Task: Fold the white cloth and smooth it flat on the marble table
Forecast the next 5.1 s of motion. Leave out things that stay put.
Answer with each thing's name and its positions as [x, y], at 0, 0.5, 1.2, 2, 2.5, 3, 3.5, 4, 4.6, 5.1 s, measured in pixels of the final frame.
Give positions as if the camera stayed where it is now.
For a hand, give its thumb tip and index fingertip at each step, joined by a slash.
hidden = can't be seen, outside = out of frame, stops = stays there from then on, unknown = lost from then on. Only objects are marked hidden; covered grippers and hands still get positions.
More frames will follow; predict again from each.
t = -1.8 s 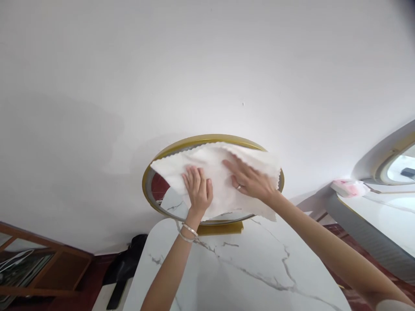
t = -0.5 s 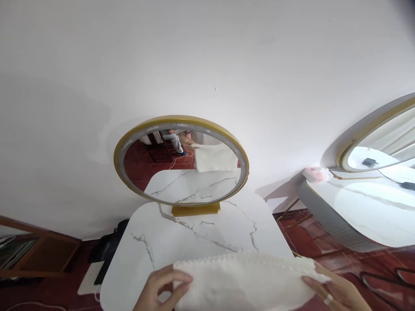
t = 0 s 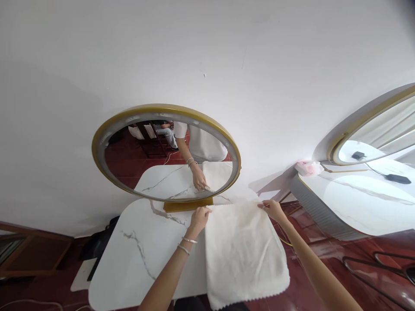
white cloth: [245, 252] [239, 245] [234, 225] [234, 215] [241, 236] [239, 221] [239, 241] [233, 241] [195, 243] [148, 262]
left hand: [207, 213]/[213, 212] [220, 221]/[219, 209] [223, 201]/[221, 196] [221, 197]/[226, 190] [230, 251]/[230, 233] [231, 229]/[230, 214] [229, 256]/[227, 238] [222, 234]/[219, 220] [185, 244]/[180, 228] [142, 250]/[139, 234]
right hand: [257, 204]/[265, 211] [239, 212]/[239, 203] [237, 198]/[238, 191] [239, 200]/[240, 193] [250, 243]/[255, 228] [248, 221]/[250, 210] [248, 247]/[250, 232] [241, 228]/[244, 215] [204, 238]/[210, 222] [149, 256]/[147, 240]

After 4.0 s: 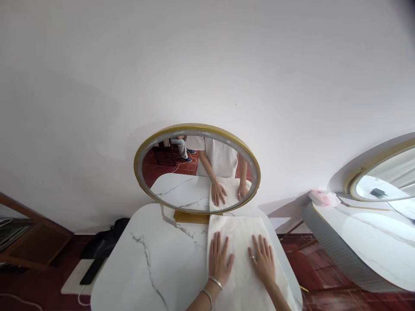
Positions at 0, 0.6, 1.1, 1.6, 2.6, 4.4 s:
white cloth: [241, 263] [201, 258] [151, 271] [167, 268] [152, 240] [197, 243]
left hand: [229, 254]/[228, 237] [190, 258]/[187, 239] [147, 256]/[147, 238] [160, 257]/[160, 239] [147, 222]/[149, 211] [177, 250]/[201, 243]
right hand: [250, 250]/[254, 237] [210, 255]/[218, 239] [153, 264]/[153, 246] [175, 261]/[184, 244] [156, 226]/[161, 214] [192, 244]/[207, 227]

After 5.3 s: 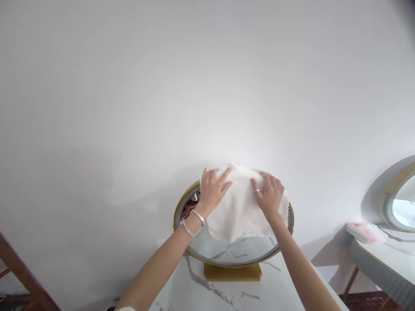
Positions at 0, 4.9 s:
white cloth: [241, 203] [261, 197]
left hand: [232, 182]/[231, 168] [255, 192]/[254, 185]

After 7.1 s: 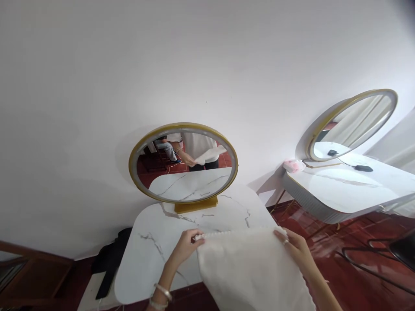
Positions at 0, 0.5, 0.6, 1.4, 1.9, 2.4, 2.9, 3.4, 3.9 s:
white cloth: [250, 270] [249, 233] [249, 232] [237, 219] [235, 220] [237, 217] [240, 214] [244, 225] [243, 230]
left hand: [206, 239]/[204, 239] [213, 206]/[214, 204] [214, 211]/[215, 205] [223, 196]/[218, 193] [223, 202]/[219, 197] [228, 223]/[226, 210] [232, 221]/[228, 208] [238, 238]/[230, 222] [226, 221]/[222, 209]
right hand: [275, 232]/[271, 236] [255, 194]/[253, 194] [253, 195]/[252, 192] [232, 194]/[234, 187] [228, 202]/[226, 195] [243, 210]/[242, 201] [244, 213]/[245, 203] [251, 229]/[249, 214] [244, 220]/[244, 207]

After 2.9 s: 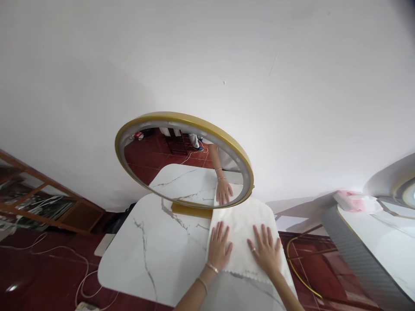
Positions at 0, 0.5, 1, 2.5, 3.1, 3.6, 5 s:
white cloth: [243, 239] [243, 257] [241, 263] [169, 249] [153, 235] [146, 237] [137, 247]
left hand: [230, 244]/[230, 228] [231, 271]/[227, 248] [223, 240]/[222, 225] [169, 228]/[169, 214] [153, 209]/[153, 198] [142, 230]/[142, 216] [121, 265]/[117, 251]
right hand: [250, 240]/[254, 227] [251, 268]/[255, 247] [246, 251]/[251, 234] [176, 236]/[185, 222] [161, 210]/[167, 200] [160, 214]/[164, 203] [127, 278]/[126, 254]

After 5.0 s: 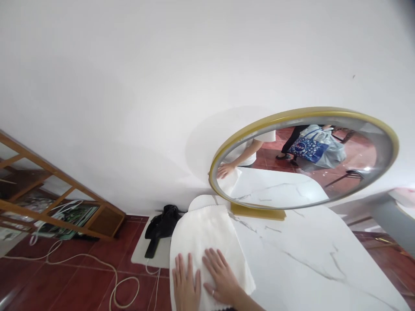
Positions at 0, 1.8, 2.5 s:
white cloth: [207, 251] [374, 184] [314, 157]
left hand: [194, 271]/[190, 256] [326, 128]/[350, 90] [343, 124]/[349, 107]

